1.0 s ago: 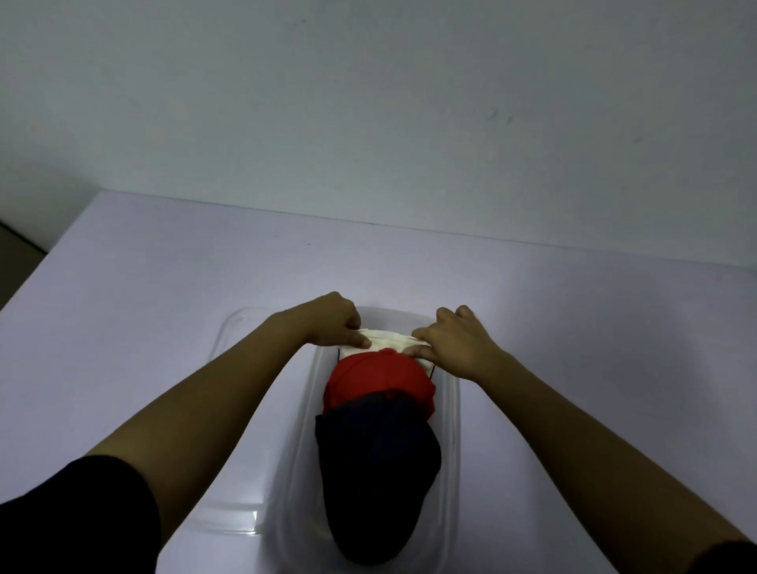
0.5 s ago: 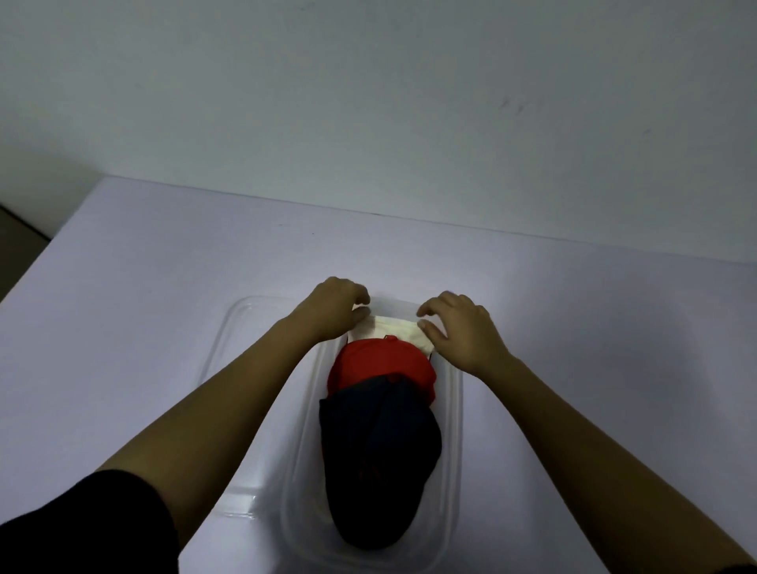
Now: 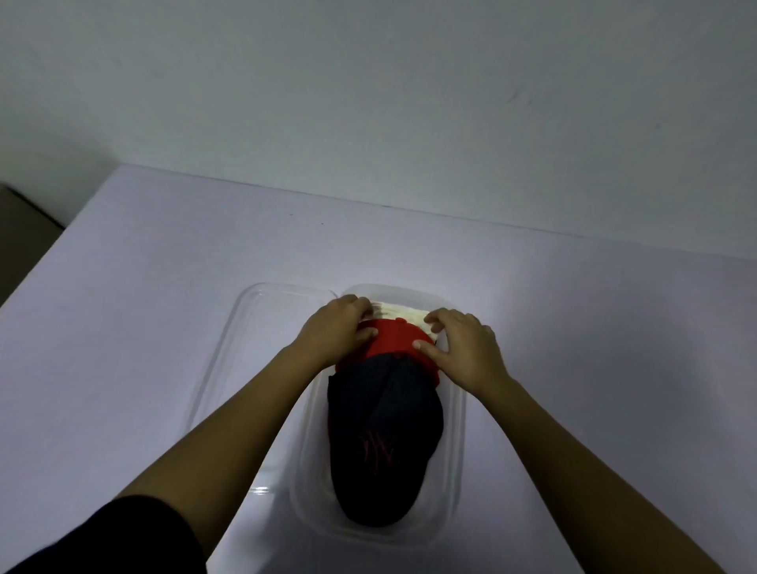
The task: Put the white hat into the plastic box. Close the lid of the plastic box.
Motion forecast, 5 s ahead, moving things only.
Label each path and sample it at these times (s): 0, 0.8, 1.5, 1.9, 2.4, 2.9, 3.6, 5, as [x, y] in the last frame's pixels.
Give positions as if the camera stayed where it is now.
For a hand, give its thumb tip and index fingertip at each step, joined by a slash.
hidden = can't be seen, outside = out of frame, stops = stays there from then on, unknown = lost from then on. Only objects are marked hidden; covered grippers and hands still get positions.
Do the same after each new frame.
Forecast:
white hat: [400, 314] [400, 314] [400, 314] [400, 314] [400, 314] [400, 314] [400, 314] [458, 207]
clear plastic lid: [257, 369] [257, 369] [204, 357] [343, 345] [385, 413] [387, 410] [388, 409] [446, 275]
clear plastic box: [384, 412] [384, 412] [384, 412] [384, 412] [384, 412] [386, 415] [389, 414] [444, 283]
left hand: [378, 325]/[371, 311] [266, 371]/[208, 351] [186, 334]/[133, 314] [275, 332]/[247, 272] [333, 384]/[317, 349] [333, 384]/[322, 350] [335, 389]/[325, 352] [402, 318]/[386, 296]
right hand: [410, 336]/[424, 322] [365, 425]/[410, 355] [373, 422]/[423, 350] [425, 345]/[465, 297] [435, 405]/[465, 377] [437, 409]/[464, 379] [432, 413]/[466, 383] [472, 346]/[478, 330]

